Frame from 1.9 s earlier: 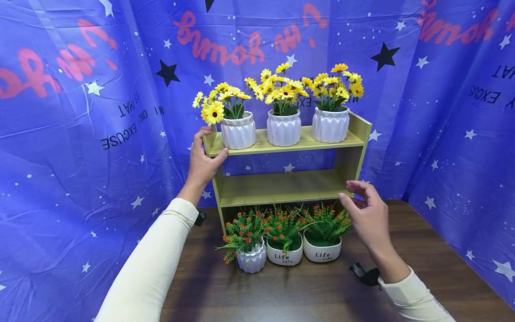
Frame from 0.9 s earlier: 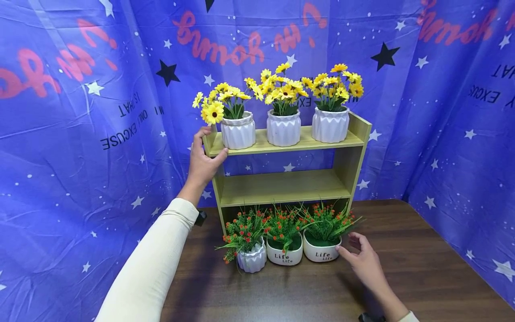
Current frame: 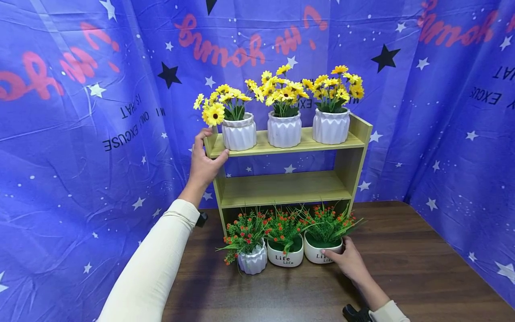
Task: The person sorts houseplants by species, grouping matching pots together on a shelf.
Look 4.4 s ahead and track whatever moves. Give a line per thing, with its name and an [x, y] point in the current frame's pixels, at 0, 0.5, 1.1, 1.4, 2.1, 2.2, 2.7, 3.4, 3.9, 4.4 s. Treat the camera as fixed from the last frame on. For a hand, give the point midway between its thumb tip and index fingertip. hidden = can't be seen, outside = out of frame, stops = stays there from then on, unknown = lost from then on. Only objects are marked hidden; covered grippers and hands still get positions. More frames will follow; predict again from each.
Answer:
oval white Life pot with bushy orange flowers: [324, 239] [325, 239] [339, 228] [343, 217] [339, 193] [335, 190] [327, 184] [323, 176] [321, 172] [322, 172]
right hand: [332, 244] [334, 244] [349, 233] [355, 223] [350, 199] [346, 197] [338, 187] [334, 176] [330, 171] [339, 178]

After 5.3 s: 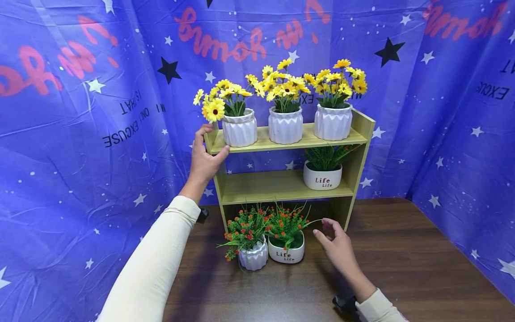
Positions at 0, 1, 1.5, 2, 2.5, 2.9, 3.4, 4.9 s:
oval white Life pot with sparser orange flowers: [286, 239] [285, 238] [285, 237] [287, 235] [294, 228] [298, 217] [293, 190] [280, 173]
right hand: [320, 226] [296, 243] [294, 240] [296, 237] [304, 229] [309, 219] [307, 193] [288, 172]

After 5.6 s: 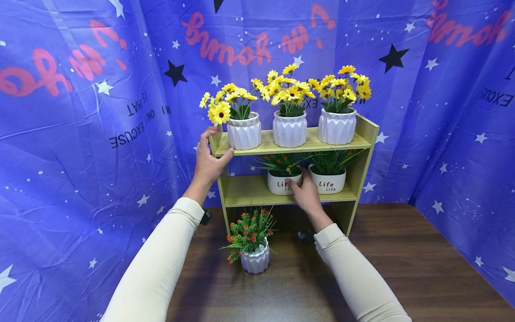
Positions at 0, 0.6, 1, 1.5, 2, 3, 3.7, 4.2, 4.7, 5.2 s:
ribbed white pot with orange flowers: [253, 246] [253, 246] [253, 246] [253, 246] [253, 246] [253, 245] [258, 238] [259, 214] [253, 192] [249, 186]
right hand: [295, 172] [296, 173] [296, 176] [296, 207] [270, 243] [257, 251] [263, 244] [265, 223] [259, 197] [252, 187]

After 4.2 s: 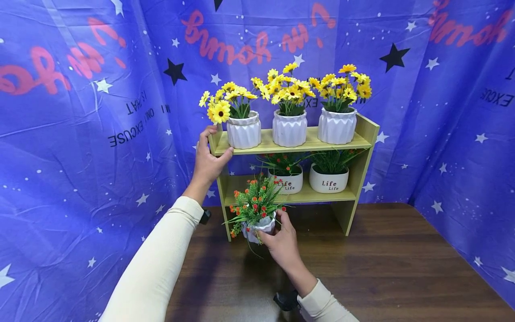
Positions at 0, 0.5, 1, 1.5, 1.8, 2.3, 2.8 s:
ribbed white pot with orange flowers: [258, 214] [253, 191] [249, 185] [246, 180] stops
right hand: [264, 223] [258, 196] [252, 186] [248, 181] stops

